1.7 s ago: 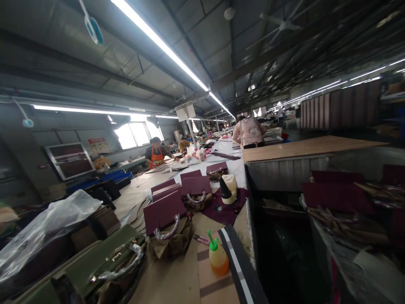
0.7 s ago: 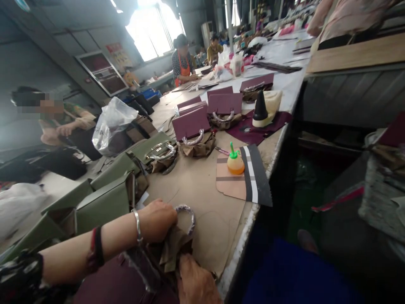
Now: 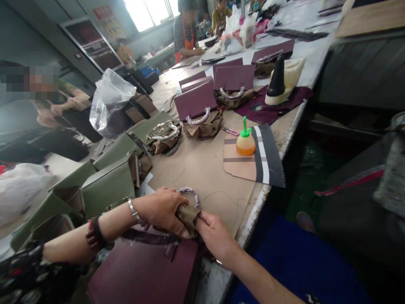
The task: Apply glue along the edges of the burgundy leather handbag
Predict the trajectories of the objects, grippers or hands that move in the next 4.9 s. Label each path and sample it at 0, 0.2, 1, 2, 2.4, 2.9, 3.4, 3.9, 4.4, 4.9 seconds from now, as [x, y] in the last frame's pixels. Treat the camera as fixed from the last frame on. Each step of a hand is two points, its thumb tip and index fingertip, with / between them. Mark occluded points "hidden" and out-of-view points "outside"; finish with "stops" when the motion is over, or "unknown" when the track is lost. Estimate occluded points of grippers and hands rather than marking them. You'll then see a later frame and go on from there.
burgundy leather handbag with tan lining: [147, 266] [150, 268] [162, 237] [167, 211] [184, 199] [185, 190] [189, 181] [200, 192] [204, 192] [208, 191]
glue squeeze bottle with green nozzle: [246, 144] [246, 144] [246, 144] [246, 144] [246, 144] [246, 144] [248, 144] [284, 185] [288, 190] [279, 183]
left hand: [185, 235]/[187, 214] [187, 228]/[183, 216] [190, 197]/[193, 197] [184, 175]/[187, 176] [209, 168]/[211, 166] [207, 163]/[208, 162] [206, 159]/[208, 160] [224, 154]/[226, 152] stops
right hand: [191, 212]/[184, 222] [189, 210]/[181, 224] [202, 227]/[199, 220] [203, 220]/[189, 202] [229, 194]/[224, 184] [248, 152]/[261, 136] [244, 148]/[251, 135] [277, 192]/[274, 176] [286, 201]/[277, 179] [279, 182]/[267, 172]

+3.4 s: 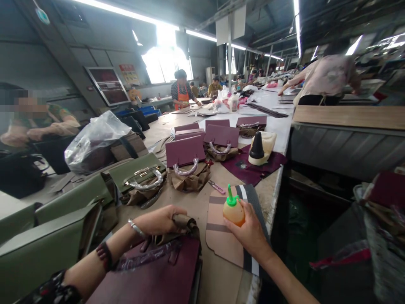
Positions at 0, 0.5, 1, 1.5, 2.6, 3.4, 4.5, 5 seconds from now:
burgundy leather handbag with tan lining: [155, 272] [167, 296] [172, 303] outside outside outside outside outside
glue squeeze bottle with green nozzle: [234, 212] [278, 291] [284, 303] [272, 291] outside outside outside outside
left hand: [185, 234]/[187, 231] [207, 229]/[209, 223] [208, 233]/[209, 227] [210, 234]/[210, 229] [211, 244]/[210, 241] [200, 257]/[195, 250] [183, 267]/[183, 259] [180, 274]/[180, 266]
right hand: [229, 217]/[237, 202] outside/[264, 267] outside/[268, 280] [272, 289]/[256, 268] outside outside outside outside

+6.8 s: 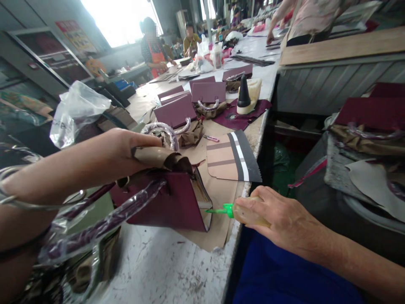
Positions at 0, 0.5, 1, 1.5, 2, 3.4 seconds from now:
burgundy leather handbag with tan lining: [166, 198] [167, 202] [167, 202] [170, 201] [171, 202] [159, 234]
glue squeeze bottle with green nozzle: [247, 211] [241, 202] [239, 196] [239, 192] [239, 195] [239, 207]
left hand: [159, 165]/[163, 163] [153, 176]/[163, 176] [156, 175]/[170, 172] [156, 174]/[168, 174] [154, 178]/[166, 177] [134, 242]/[151, 243]
right hand: [247, 217]/[236, 204] [239, 207]/[232, 195] [236, 199]/[231, 189] [237, 198]/[230, 184] [238, 199]/[230, 188] [243, 216]/[231, 200]

